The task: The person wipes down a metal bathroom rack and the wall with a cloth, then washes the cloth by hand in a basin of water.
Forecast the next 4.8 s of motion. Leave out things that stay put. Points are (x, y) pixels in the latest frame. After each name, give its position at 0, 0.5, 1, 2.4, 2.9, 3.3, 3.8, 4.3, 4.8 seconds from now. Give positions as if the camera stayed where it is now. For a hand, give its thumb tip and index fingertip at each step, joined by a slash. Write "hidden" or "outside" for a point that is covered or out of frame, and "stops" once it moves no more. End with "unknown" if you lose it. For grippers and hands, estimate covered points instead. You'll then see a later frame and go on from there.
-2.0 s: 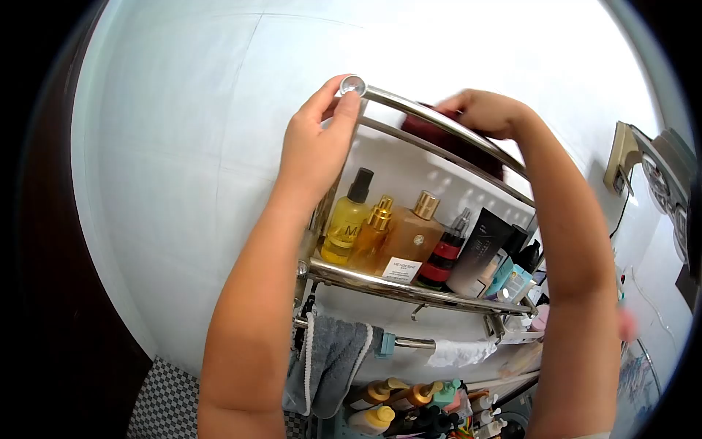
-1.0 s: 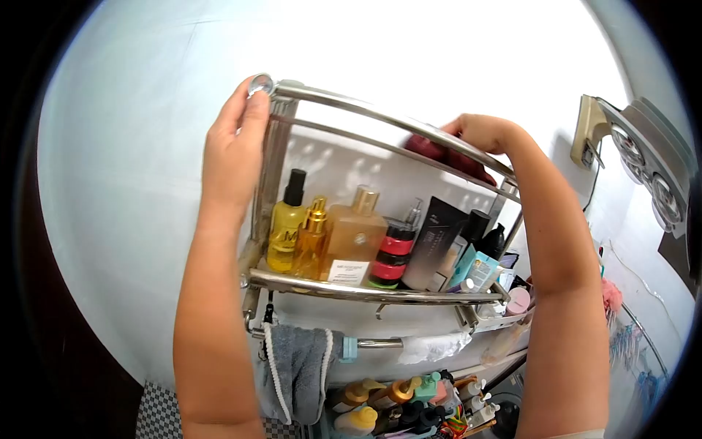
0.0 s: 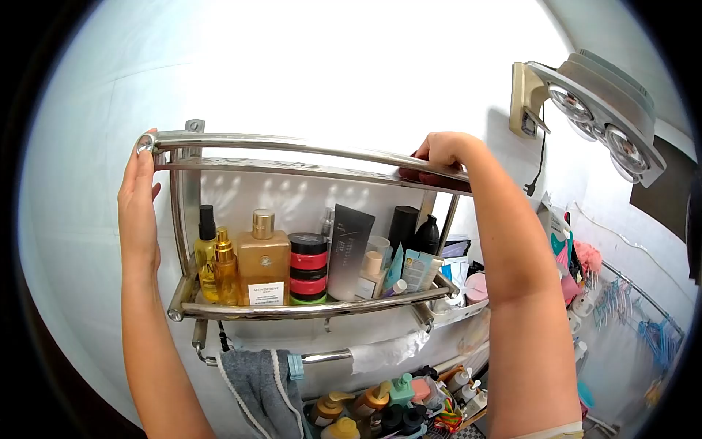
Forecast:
dark red cloth: (428, 171) (445, 134) (455, 158) (437, 171) (274, 149) (462, 145) (516, 227) (425, 240) (464, 228)
left hand: (143, 150)/(153, 135) (143, 151)/(152, 135) (177, 165)/(149, 118) (179, 169)/(162, 126) (181, 167)/(164, 126) (181, 165)/(164, 128) (184, 164)/(171, 124) (251, 167)/(270, 118) (266, 166)/(277, 130)
right hand: (441, 167)/(412, 167) (458, 131)/(447, 111) (472, 155)/(447, 140) (450, 170)/(427, 165) (283, 142)/(249, 139) (471, 135)/(461, 118) (538, 223)/(537, 212) (454, 219)/(433, 214) (477, 207)/(473, 197)

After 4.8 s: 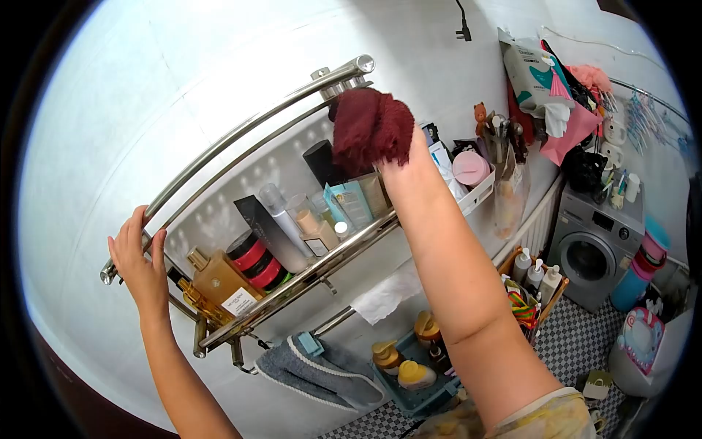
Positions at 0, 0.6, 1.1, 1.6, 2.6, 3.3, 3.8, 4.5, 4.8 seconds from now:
dark red cloth: (370, 130) (353, 130) (408, 129) (389, 93) (376, 73) (363, 88) (335, 69) (388, 107) (351, 39)
right hand: (370, 98)/(354, 92) (353, 104)/(333, 101) (413, 90)/(394, 92) (366, 61)/(357, 61) (359, 58)/(350, 49) (346, 70)/(337, 69) (325, 57)/(306, 69) (365, 80)/(359, 84) (344, 24)/(323, 34)

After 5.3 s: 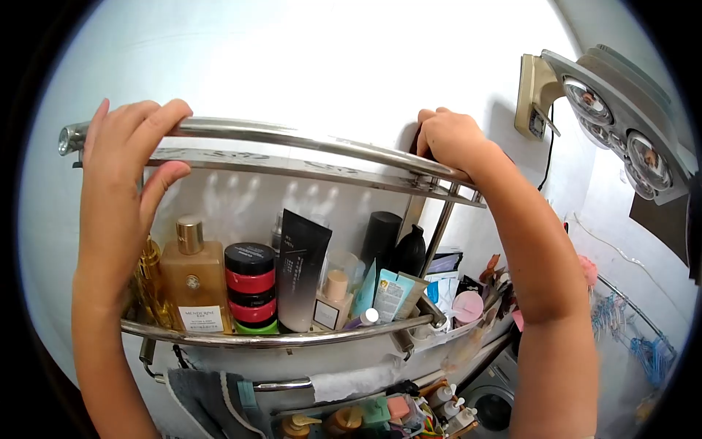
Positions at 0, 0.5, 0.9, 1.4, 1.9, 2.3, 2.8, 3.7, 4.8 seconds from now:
dark red cloth: (422, 148) (438, 168) (425, 166) (482, 189) (455, 182) (490, 186) (536, 242) (494, 241) (493, 256)
left hand: (170, 158)/(174, 111) (168, 159)/(172, 109) (171, 159)/(173, 109) (172, 162)/(171, 109) (169, 163)/(168, 111) (170, 164)/(165, 112) (171, 162)/(172, 109) (172, 158)/(178, 107) (154, 148)/(167, 70)
right hand: (434, 155)/(427, 152) (441, 162)/(433, 144) (438, 160)/(430, 166) (460, 173)/(464, 160) (451, 187)/(443, 159) (476, 167)/(477, 170) (544, 209)/(520, 192) (516, 204)/(515, 191) (527, 218)/(524, 206)

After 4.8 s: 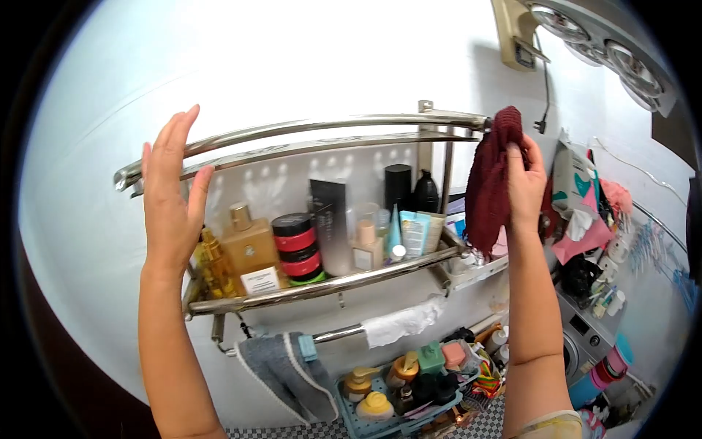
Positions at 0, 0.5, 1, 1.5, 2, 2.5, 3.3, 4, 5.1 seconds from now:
dark red cloth: (491, 181) (400, 199) (239, 233) (148, 261) (223, 400) outside outside outside outside
left hand: (201, 161)/(196, 112) (138, 190)/(123, 157) (84, 201)/(119, 162) (78, 201)/(117, 165) (144, 367)/(144, 336) outside outside outside outside
right hand: (512, 141)/(509, 132) (422, 153)/(423, 144) (240, 181)/(252, 159) (135, 216)/(141, 195) (215, 373)/(201, 363) outside outside outside outside

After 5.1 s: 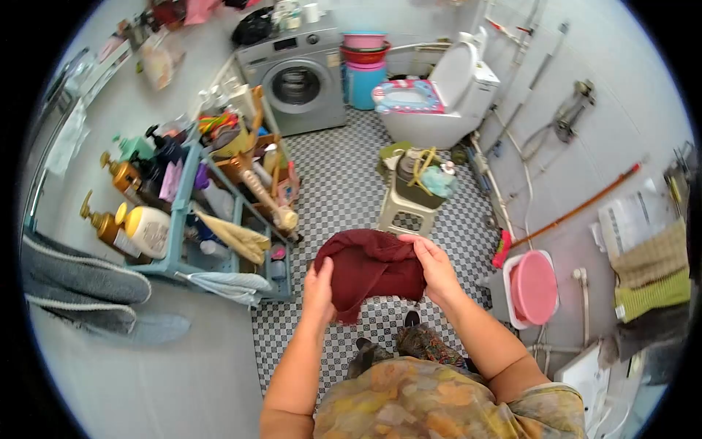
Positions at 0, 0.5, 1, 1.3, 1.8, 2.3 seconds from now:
dark red cloth: (370, 269) (487, 281) (550, 308) (558, 295) (549, 287) (530, 284)
left hand: (328, 258)/(333, 250) (472, 249)/(480, 249) (531, 302)/(530, 293) (547, 277)/(545, 275) (545, 270)/(551, 271) (528, 278)/(531, 268)
right hand: (416, 239)/(400, 237) (505, 299)/(507, 286) (571, 323)/(564, 319) (578, 317)/(571, 317) (551, 312)/(556, 303) (533, 302)/(542, 300)

